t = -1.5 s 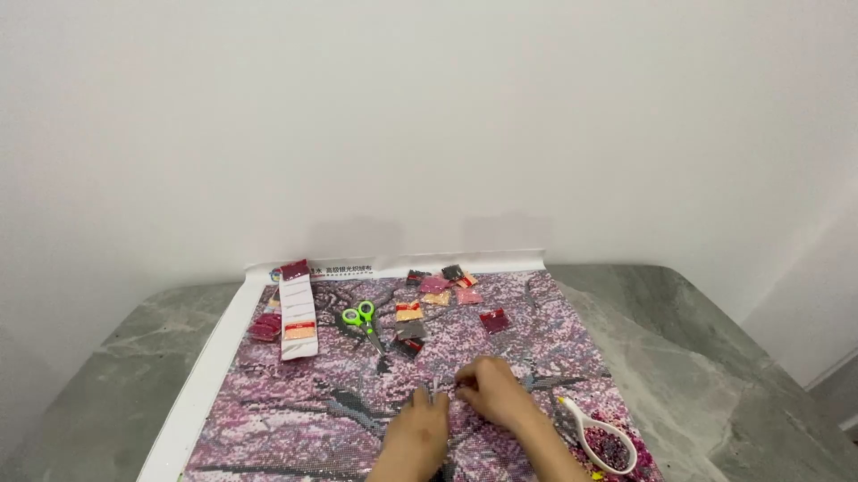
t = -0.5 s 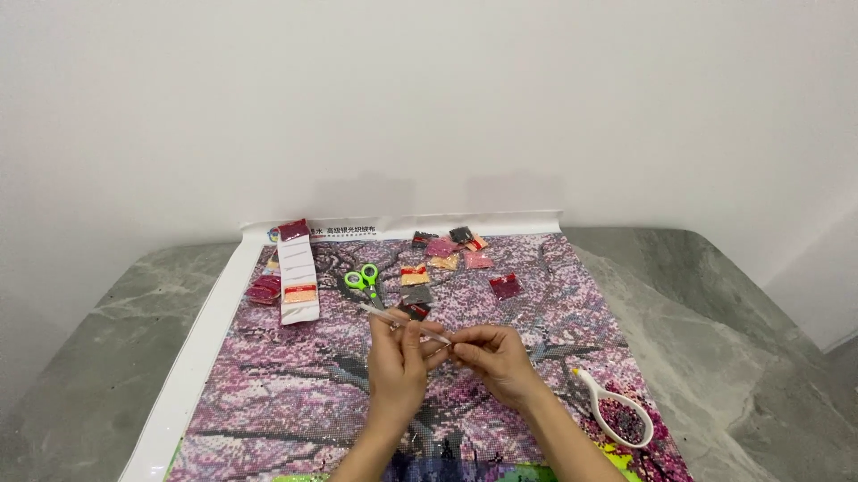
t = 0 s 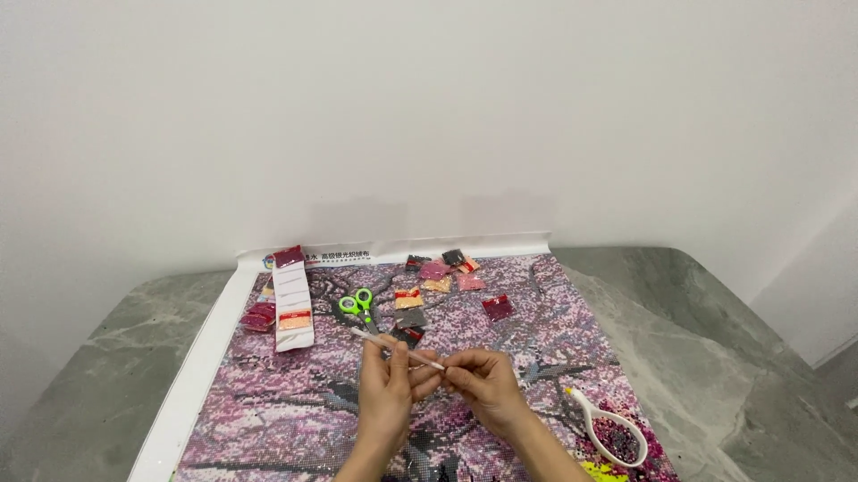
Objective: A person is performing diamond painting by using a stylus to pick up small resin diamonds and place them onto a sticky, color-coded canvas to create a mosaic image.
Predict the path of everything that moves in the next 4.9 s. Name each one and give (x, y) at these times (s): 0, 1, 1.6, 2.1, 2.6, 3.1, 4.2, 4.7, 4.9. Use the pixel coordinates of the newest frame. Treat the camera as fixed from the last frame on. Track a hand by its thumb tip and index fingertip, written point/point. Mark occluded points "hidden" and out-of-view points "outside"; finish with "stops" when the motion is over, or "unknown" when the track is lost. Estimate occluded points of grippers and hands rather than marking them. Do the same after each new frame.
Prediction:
translucent white stylus pen: (398, 349) (433, 366) (403, 375) (412, 373) (410, 357) (404, 369) (411, 375) (409, 412) hidden
left hand: (401, 344)/(403, 346) (427, 355)/(440, 354) (429, 372)/(409, 371) (438, 373)/(427, 365) (413, 349)/(410, 343) (415, 362)/(403, 361) (426, 368)/(417, 365) (412, 397)/(411, 394) outside
right hand: (446, 373)/(443, 367) (455, 357)/(455, 351) (488, 379)/(478, 368) (482, 380)/(473, 382) (499, 368)/(488, 372) (502, 411)/(509, 381) (504, 419)/(512, 393) (502, 405)/(510, 387) (477, 383)/(488, 371)

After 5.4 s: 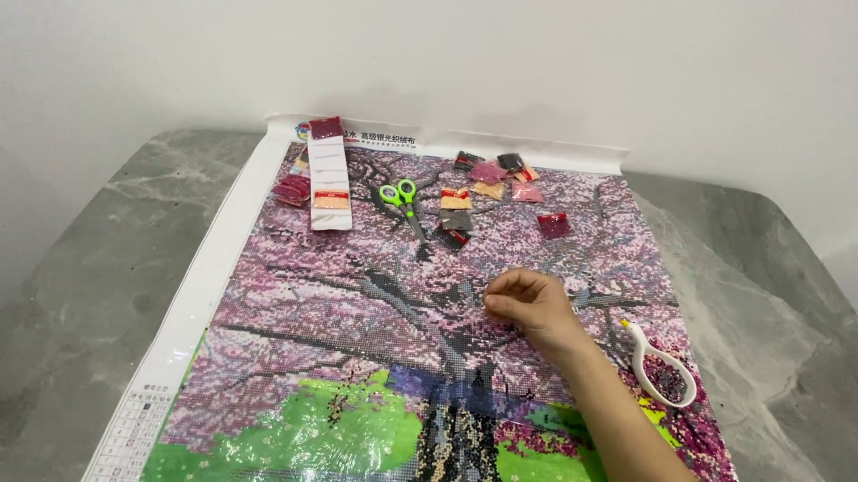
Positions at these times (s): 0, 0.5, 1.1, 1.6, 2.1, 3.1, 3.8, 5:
translucent white stylus pen: hidden hidden (287, 396) (290, 382) (303, 384) (276, 375) (277, 412) (463, 407)
right hand: (484, 301)/(488, 290) (479, 314)/(479, 301) (476, 318)/(475, 309) (480, 320)/(478, 311) (480, 320)/(477, 311) (479, 321)/(477, 310) (480, 318)/(477, 308) (475, 314)/(475, 306)

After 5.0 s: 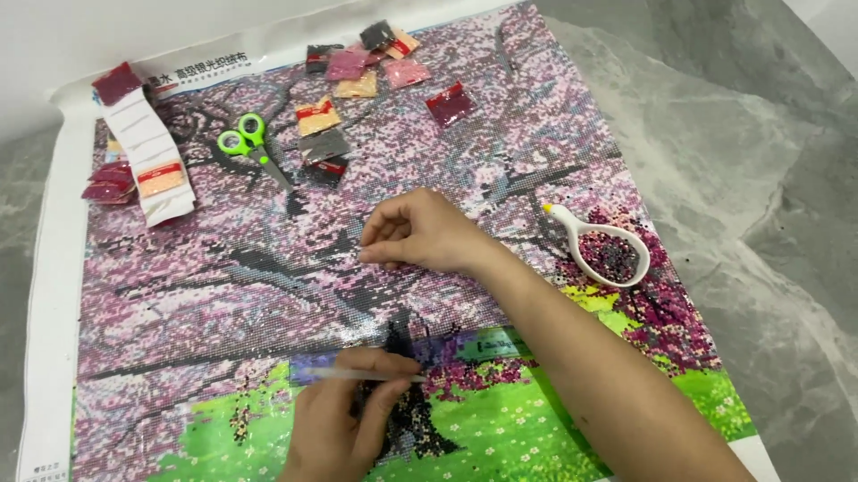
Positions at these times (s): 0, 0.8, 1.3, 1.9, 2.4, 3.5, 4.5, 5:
translucent white stylus pen: (370, 375) (360, 361) (387, 376) (378, 357) (431, 377) (501, 378) (497, 379) (503, 384)
left hand: (399, 378)/(401, 370) (396, 365)/(394, 359) (416, 377)/(418, 367) (407, 364)/(409, 352) (455, 382)/(464, 373) (519, 389)/(522, 373) (521, 387)/(522, 374) (525, 390)/(524, 379)

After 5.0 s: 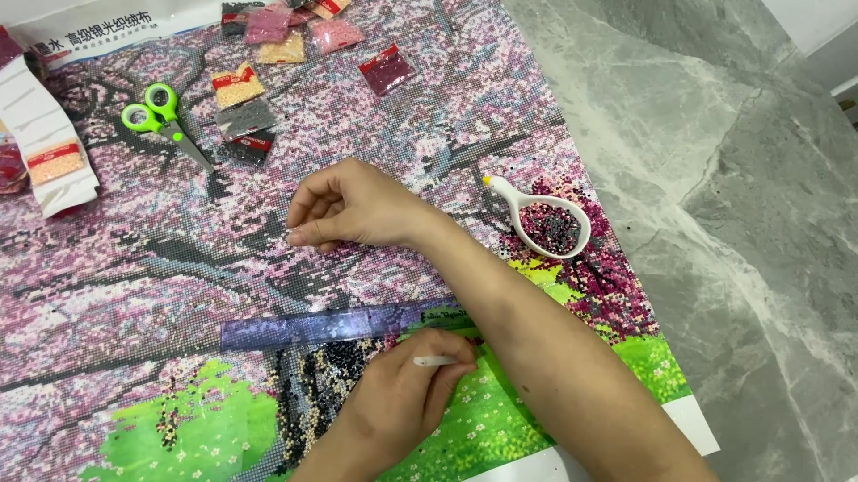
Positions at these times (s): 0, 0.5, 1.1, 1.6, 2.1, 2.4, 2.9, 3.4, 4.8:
translucent white stylus pen: (445, 360) (428, 344) (451, 360) (447, 362) (227, 349) outside (33, 406) (31, 370) (370, 455)
left hand: (467, 365)/(466, 354) (460, 355)/(460, 344) (468, 364)/(468, 354) (466, 364)/(467, 354) (319, 336)/(305, 334) (118, 349)/(85, 347) (142, 367)/(125, 357) (132, 354)/(134, 344) (403, 456)/(397, 445)
right hand: (292, 244)/(290, 232) (292, 244)/(293, 231) (292, 243)/(293, 231) (293, 243)/(292, 231) (302, 245)/(291, 220) (290, 251)/(273, 222) (276, 312)/(255, 275) (277, 318)/(267, 281) (297, 254)/(288, 237)

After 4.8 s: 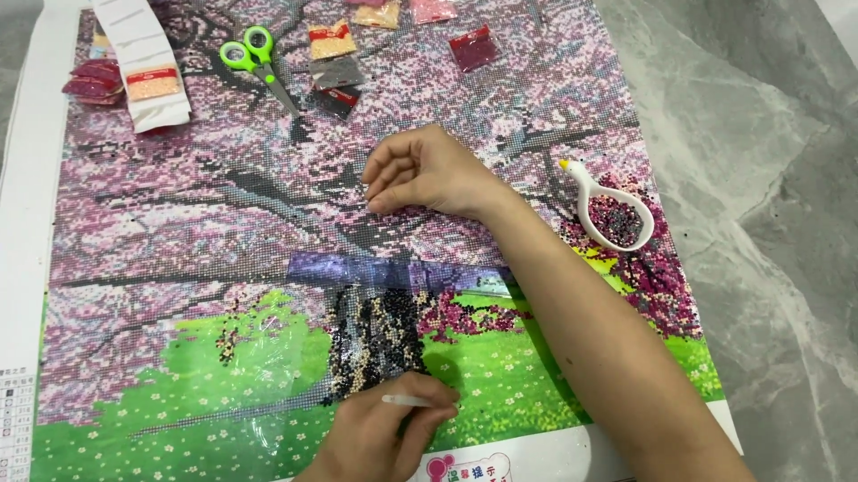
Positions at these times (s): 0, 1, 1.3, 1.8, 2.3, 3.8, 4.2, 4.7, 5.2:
translucent white stylus pen: (420, 402) (418, 367) (474, 315) (505, 311) (507, 313) (503, 307) (502, 306) (494, 295) (490, 282)
left hand: (450, 408)/(447, 396) (472, 387)/(462, 379) (506, 334)/(507, 323) (527, 323)/(527, 312) (528, 324)/(526, 312) (523, 320)/(522, 315) (522, 323)/(524, 317) (519, 315)/(517, 310) (519, 302)/(514, 297)

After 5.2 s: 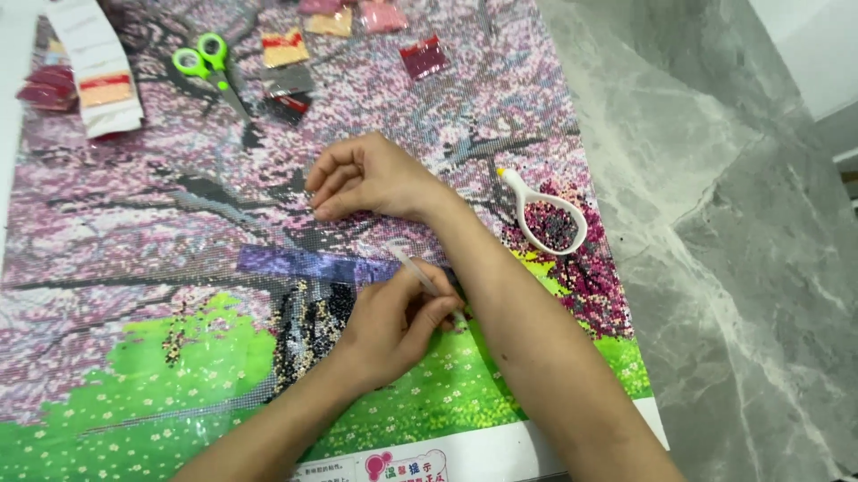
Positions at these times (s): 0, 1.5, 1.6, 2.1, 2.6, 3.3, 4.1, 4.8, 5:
translucent white stylus pen: (428, 284) outside outside outside outside (14, 341) (118, 326) (111, 319) (118, 315)
left hand: (455, 303)/(450, 298) outside/(79, 398) outside/(30, 429) outside outside (72, 343)/(47, 332) (146, 337)/(145, 325) (149, 331)/(145, 318) (154, 329)/(150, 321)
right hand: (317, 220)/(306, 191) (287, 379)/(284, 334) (281, 397)/(272, 352) (277, 392)/(260, 344) (248, 436)/(242, 401) (409, 317)/(414, 291) (385, 369)/(391, 366) stops

